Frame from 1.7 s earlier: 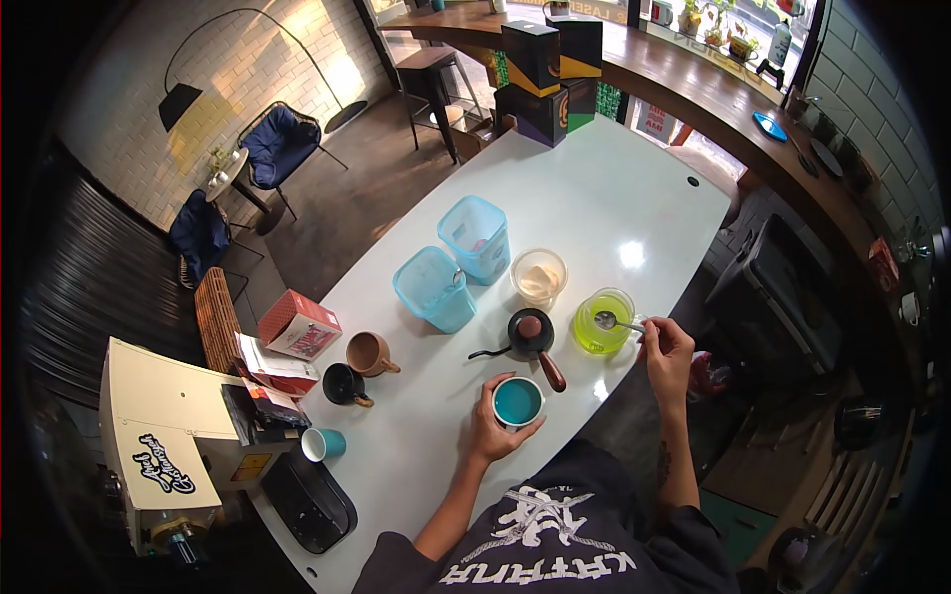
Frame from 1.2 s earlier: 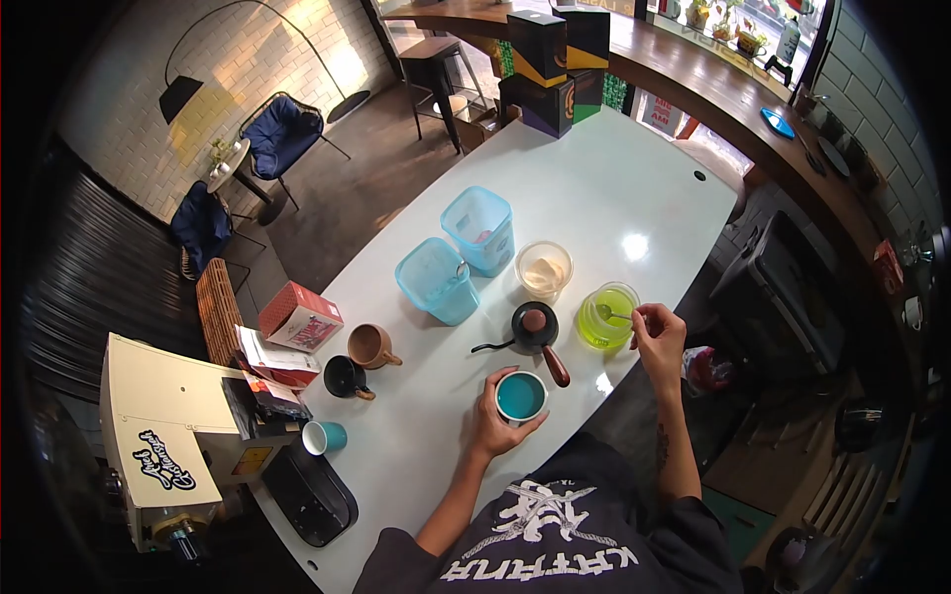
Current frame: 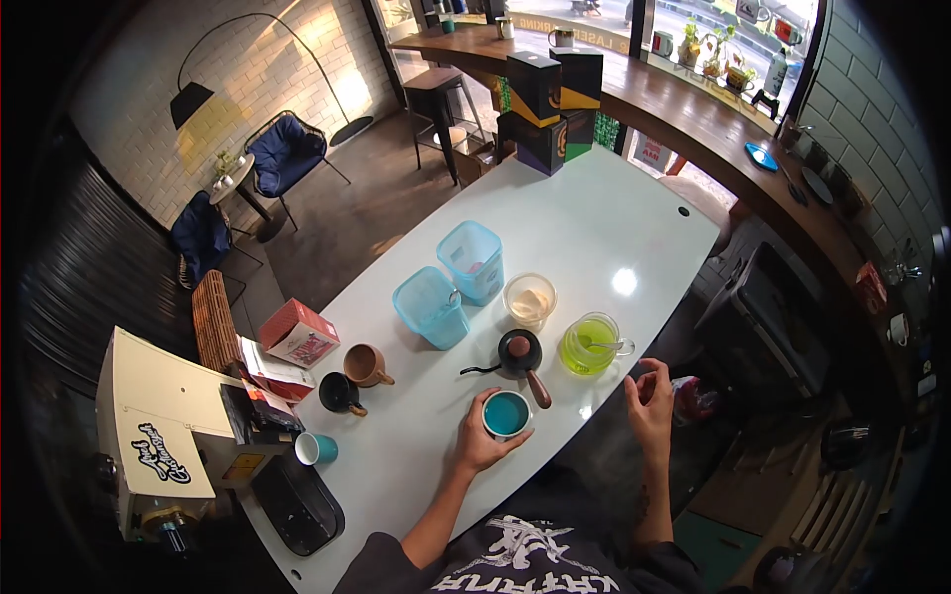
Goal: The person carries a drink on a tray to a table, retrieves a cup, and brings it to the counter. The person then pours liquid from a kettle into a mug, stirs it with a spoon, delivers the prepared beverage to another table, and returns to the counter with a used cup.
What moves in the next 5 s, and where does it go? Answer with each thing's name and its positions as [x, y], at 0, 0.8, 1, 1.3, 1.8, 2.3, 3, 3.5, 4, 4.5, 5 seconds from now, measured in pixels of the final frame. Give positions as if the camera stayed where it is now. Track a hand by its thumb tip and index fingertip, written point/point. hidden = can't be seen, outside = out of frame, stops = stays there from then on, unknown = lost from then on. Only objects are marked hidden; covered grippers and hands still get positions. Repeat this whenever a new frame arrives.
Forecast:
white mug: [505, 414] [506, 415] [506, 415] [506, 415] [506, 415] [506, 415] [506, 415] [506, 415] [506, 415] [506, 410] [501, 449]
round dark serving tray: hidden outside outside outside outside outside [572, 582] [475, 580] [455, 555] [461, 546] [447, 565]
left hand: [528, 433]/[497, 392] [538, 505]/[532, 493] [607, 560]/[612, 546] outside outside outside [493, 590]/[509, 576] outside/[426, 589] outside/[424, 593] outside/[437, 590] outside
right hand: [628, 379]/[642, 361] [667, 590]/[671, 587] outside outside outside outside [658, 568]/[645, 567] [565, 524]/[553, 530] [524, 447]/[523, 443] [504, 449]/[498, 451] [512, 490]/[515, 499]

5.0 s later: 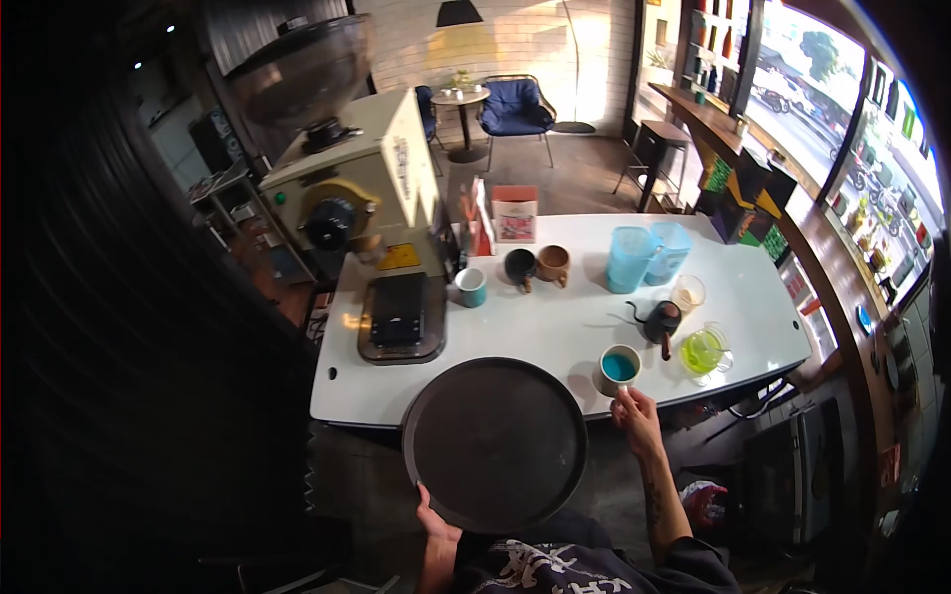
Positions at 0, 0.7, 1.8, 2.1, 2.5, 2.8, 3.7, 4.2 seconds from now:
white mug: [618, 370] [378, 446] [305, 360] stops
round dark serving tray: [495, 444] [363, 465] [264, 358] [254, 331] [253, 321] [260, 290] [316, 191] [363, 149]
left hand: [417, 484]/[441, 468] [297, 502]/[318, 488] [226, 373]/[241, 367] [225, 322]/[241, 324] [232, 301]/[245, 305] [242, 276]/[253, 278] [297, 188]/[306, 191] [346, 143]/[354, 149]
right hand: [621, 389]/[615, 401] [357, 469]/[367, 488] [294, 334]/[309, 324] [286, 333]/[298, 322] [284, 342]/[293, 330] [285, 305]/[295, 294] [340, 192]/[349, 183] [383, 153]/[391, 146]

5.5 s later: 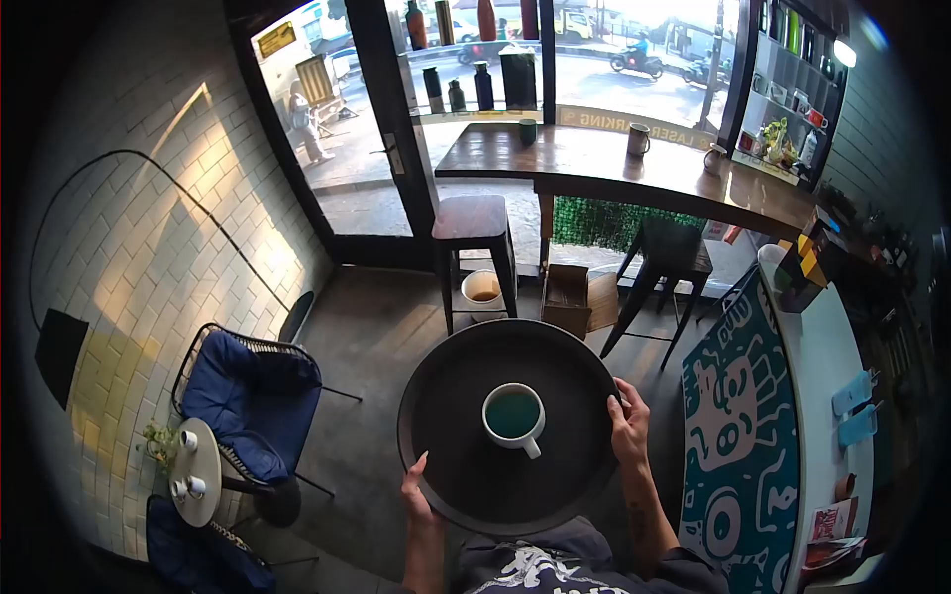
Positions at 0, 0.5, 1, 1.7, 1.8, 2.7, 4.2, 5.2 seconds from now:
white mug: [513, 416] [513, 416] [513, 416] [513, 416] [513, 416] [513, 416] [511, 129] [528, 136]
round dark serving tray: [508, 426] [494, 256] [479, 182] [474, 173] [474, 172] [490, 170] stops
teal cup with white interior: [528, 131] [528, 131] [528, 131] [528, 131] [528, 130] [577, 138] [573, 130] [573, 130]
left hand: [417, 461]/[438, 444] [433, 279]/[428, 280] [435, 195]/[434, 197] [432, 177]/[430, 182] [434, 176]/[433, 181] [452, 175]/[456, 180] [448, 177]/[452, 184] [443, 180]/[454, 185]
right hand: [610, 396]/[608, 378] [567, 233]/[563, 223] [535, 166]/[538, 161] [533, 145]/[546, 138] [527, 144]/[543, 131] [570, 145]/[582, 138] [504, 132]/[518, 120] [525, 128]/[545, 117]

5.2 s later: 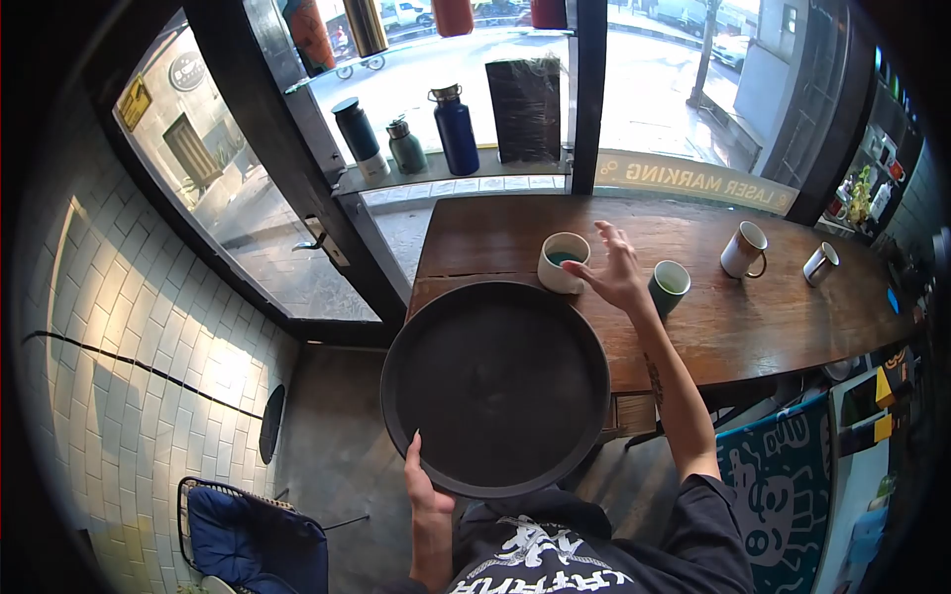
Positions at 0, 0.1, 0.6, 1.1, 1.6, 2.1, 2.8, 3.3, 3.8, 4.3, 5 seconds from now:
round dark serving tray: [495, 389] [495, 390] [498, 393] [486, 444] [446, 532] [479, 544] [493, 520] [499, 525] [483, 529] [598, 566] outside
teal cup with white interior: [666, 288] [666, 288] [666, 284] [622, 359] [483, 504] [491, 450] hidden hidden [507, 470] [604, 573] outside
left hand: [414, 433]/[437, 421] [415, 432]/[436, 420] [419, 441]/[434, 437] [414, 503]/[423, 494] [402, 574]/[404, 568] [446, 574]/[457, 581] [468, 555]/[482, 563] [475, 562]/[487, 568] [440, 554]/[453, 558] [535, 558]/[535, 549] outside
right hand: [563, 266]/[599, 225] [609, 262]/[639, 231] [645, 297]/[664, 269] [599, 383]/[614, 343] [455, 529]/[450, 494] [465, 464]/[473, 450] [486, 402]/[498, 383] [488, 397]/[500, 378] [470, 488]/[474, 467] outside/[621, 584] unknown

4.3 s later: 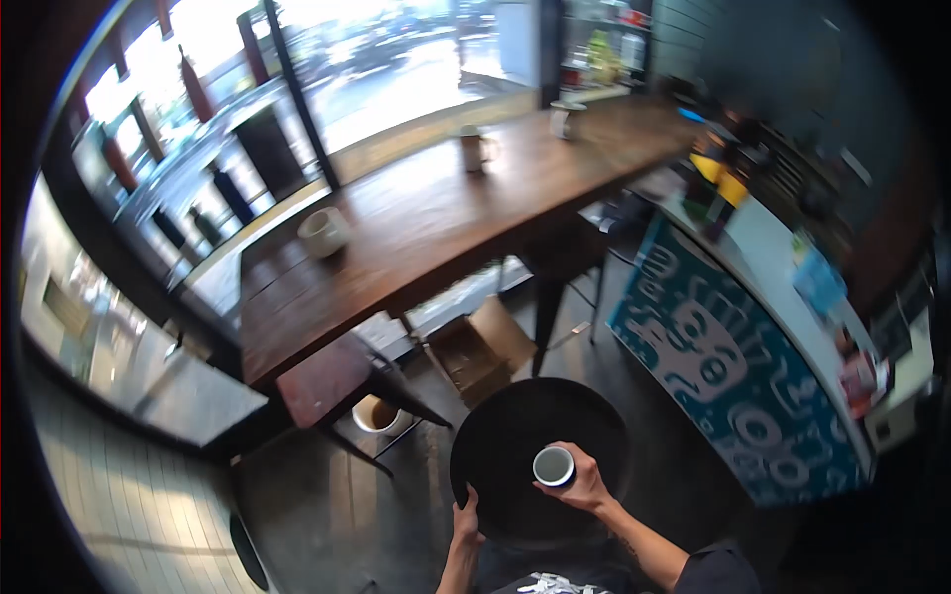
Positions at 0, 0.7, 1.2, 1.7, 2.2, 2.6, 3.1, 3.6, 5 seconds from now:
round dark serving tray: [539, 462] [776, 547] [838, 549] hidden hidden hidden [908, 423] [904, 362] [835, 254]
teal cup with white interior: [554, 466] [790, 293] stops
left hand: [469, 484]/[473, 483] [750, 521]/[737, 521] [846, 509]/[836, 518] [876, 517]/[870, 519] [892, 487]/[887, 489] [904, 446]/[901, 451] [903, 406]/[901, 414] [900, 356]/[897, 361] [829, 248]/[826, 257]
right hand: [538, 483]/[551, 449] [809, 584]/[824, 574] [829, 592]/outside unknown

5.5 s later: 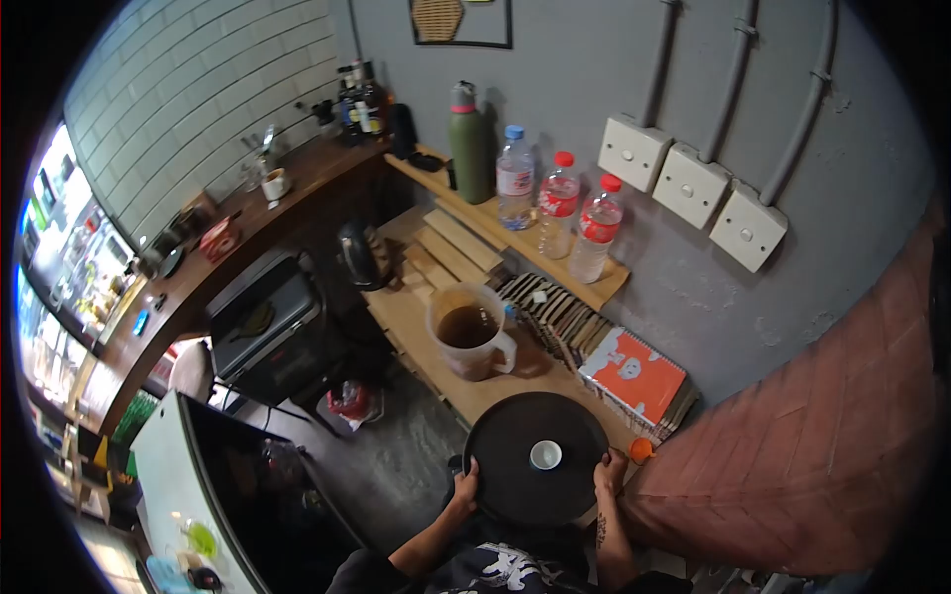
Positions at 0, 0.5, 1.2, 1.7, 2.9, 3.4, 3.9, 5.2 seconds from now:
round dark serving tray: [536, 459] [541, 437] [541, 441] [541, 441] hidden hidden hidden hidden
teal cup with white interior: [545, 456] [556, 453] [552, 434] [388, 494] outside outside outside outside
left hand: [473, 455]/[479, 464] [484, 432]/[479, 451] [460, 486]/[456, 484] [337, 553]/[309, 521] outside outside unknown
right hand: [604, 457]/[606, 450] [564, 454]/[580, 429] [520, 447]/[537, 431] [315, 555]/[306, 530] outside outside outside outside

